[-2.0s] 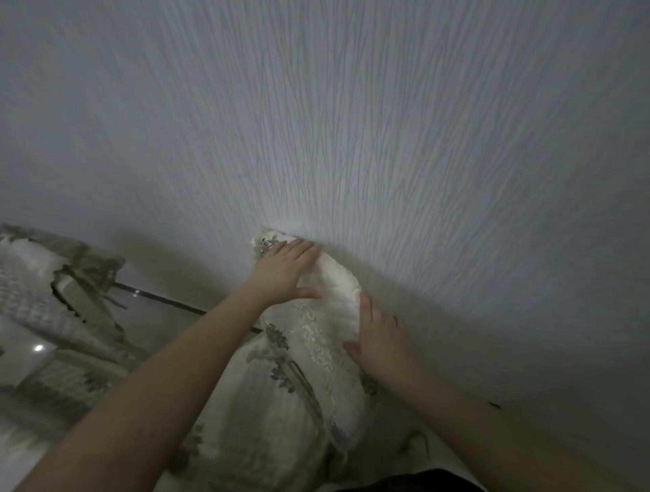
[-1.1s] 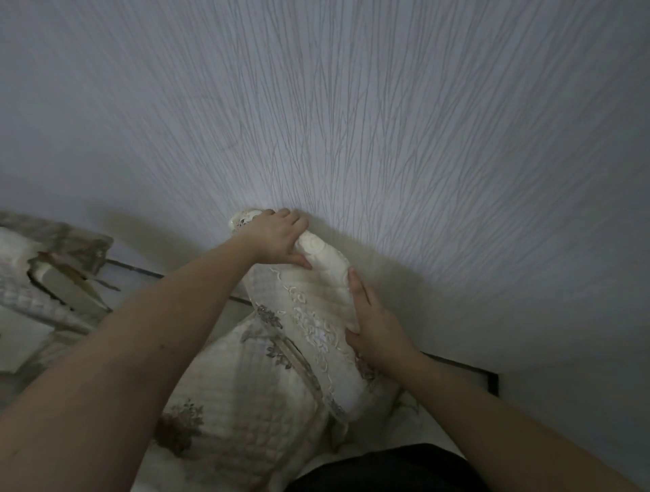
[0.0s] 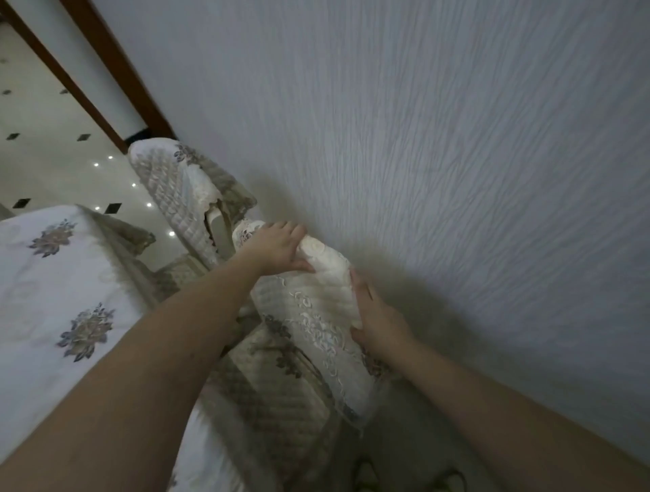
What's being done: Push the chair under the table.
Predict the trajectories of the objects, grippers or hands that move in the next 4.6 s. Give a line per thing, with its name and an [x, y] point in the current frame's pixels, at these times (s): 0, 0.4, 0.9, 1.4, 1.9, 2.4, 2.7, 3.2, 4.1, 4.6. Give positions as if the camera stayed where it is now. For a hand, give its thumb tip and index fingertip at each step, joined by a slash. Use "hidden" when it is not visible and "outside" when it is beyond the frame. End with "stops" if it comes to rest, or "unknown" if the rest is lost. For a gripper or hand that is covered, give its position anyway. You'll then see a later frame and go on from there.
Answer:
dining chair with quilted floral cover: [305, 340] [302, 333] [297, 325] [297, 333] [281, 313] [274, 314] [273, 315] [276, 315] [285, 306] [285, 304]
left hand: [317, 267]/[299, 234] [307, 261]/[293, 226] [306, 258]/[292, 223] [317, 280]/[299, 249] [385, 314]/[330, 297] [366, 331]/[316, 304] [367, 336]/[317, 306] [371, 333]/[320, 305] [346, 346]/[313, 325] [374, 361]/[331, 321]
right hand: [345, 324]/[353, 265] [337, 317]/[342, 259] [340, 320]/[343, 259] [334, 257]/[323, 231] [323, 277]/[313, 236] [309, 287]/[298, 243] [316, 298]/[301, 246] [317, 293]/[306, 242] [319, 301]/[311, 248] [323, 306]/[312, 252]

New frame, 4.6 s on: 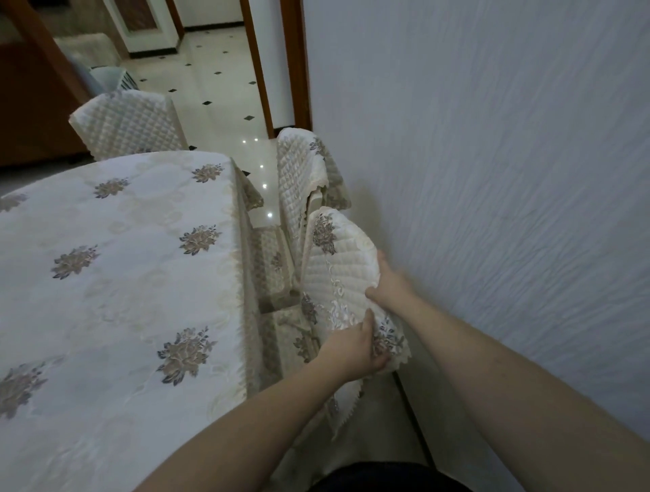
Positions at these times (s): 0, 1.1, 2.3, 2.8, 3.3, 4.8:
dining chair with quilted floral cover: [333, 299] [336, 317] stops
left hand: [387, 349]/[367, 303] [254, 397]/[224, 366] outside outside outside outside
right hand: [366, 291]/[377, 247] [331, 309]/[322, 273] outside outside outside outside

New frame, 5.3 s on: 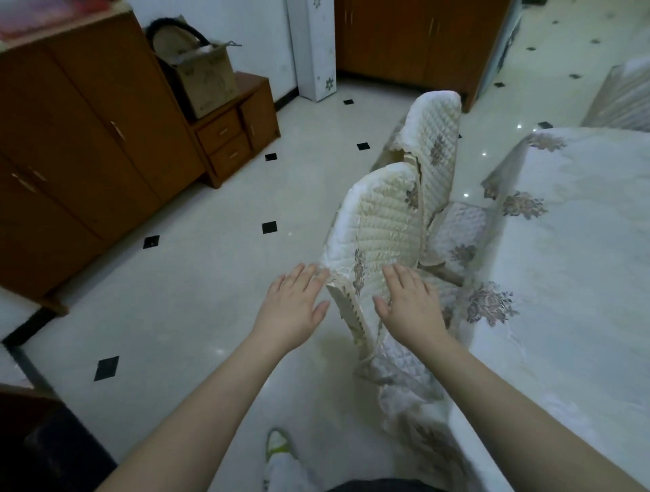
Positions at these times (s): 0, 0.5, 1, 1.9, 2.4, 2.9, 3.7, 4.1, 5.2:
dining chair with quilted floral cover: [384, 264] [384, 264] [370, 257] [373, 279] [379, 287] [374, 289] [369, 317] stops
dining chair with quilted floral cover: [435, 172] [435, 172] [435, 172] [435, 172] [435, 172] [435, 172] [431, 193] [437, 203] [442, 225]
left hand: [327, 299]/[324, 268] [282, 226]/[296, 207] [332, 177]/[349, 162] [385, 180]/[401, 186] [397, 184]/[405, 189] [394, 140]/[418, 136] [428, 116]/[441, 115] [436, 115]/[447, 116] [434, 114]/[447, 113]
right hand: [377, 294]/[388, 262] [329, 219]/[354, 208] [350, 181]/[379, 176] [348, 201]/[355, 213] [366, 204]/[379, 217] [375, 173]/[401, 185] [411, 138]/[425, 144] [416, 142]/[431, 147] [411, 144]/[432, 145]

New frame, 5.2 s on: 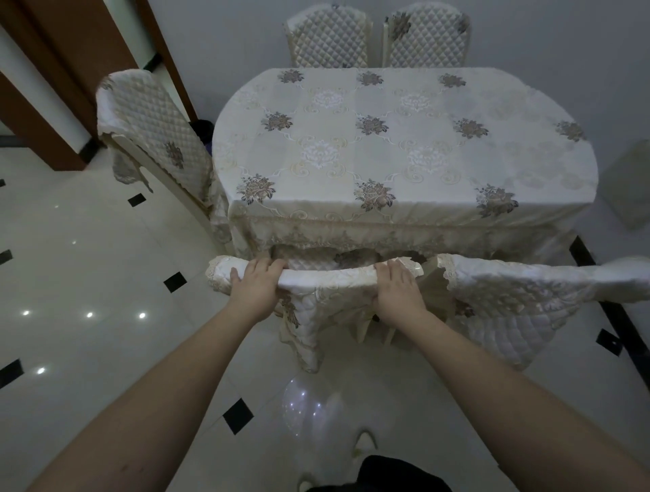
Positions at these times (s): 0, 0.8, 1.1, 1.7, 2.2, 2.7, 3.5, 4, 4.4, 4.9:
dining chair with quilted floral cover: [320, 296] [131, 104] stops
dining chair with quilted floral cover: [162, 147] [162, 147] [162, 147] [162, 147] [162, 147] [148, 141] [167, 146] [165, 156] [171, 153] [167, 151]
left hand: [283, 286]/[285, 266] [192, 276]/[187, 247] [110, 258]/[104, 230] [84, 191]/[79, 172] [48, 129]/[52, 118] [39, 104]/[43, 87] [126, 99]/[144, 92] [131, 96]/[140, 93] [135, 94]/[144, 93] [132, 91]/[138, 86]
right hand: [381, 293]/[380, 262] [268, 257]/[269, 232] [191, 238]/[198, 215] [146, 179]/[154, 163] [90, 119]/[106, 109] [91, 113]/[115, 104] [113, 118]/[125, 119] [115, 120]/[131, 120] stops

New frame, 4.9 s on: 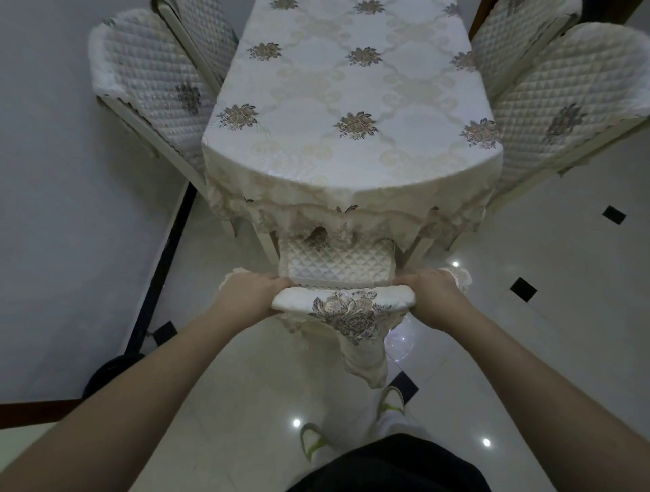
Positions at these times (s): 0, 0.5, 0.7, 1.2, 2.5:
left hand: [281, 319]/[285, 296] [288, 313]/[292, 294] [281, 322]/[288, 300] [288, 306]/[289, 291] [293, 339]/[288, 292]
right hand: [407, 299]/[392, 290] [416, 292]/[394, 281] [414, 295]/[393, 282] [413, 294]/[392, 282] [403, 339]/[406, 294]

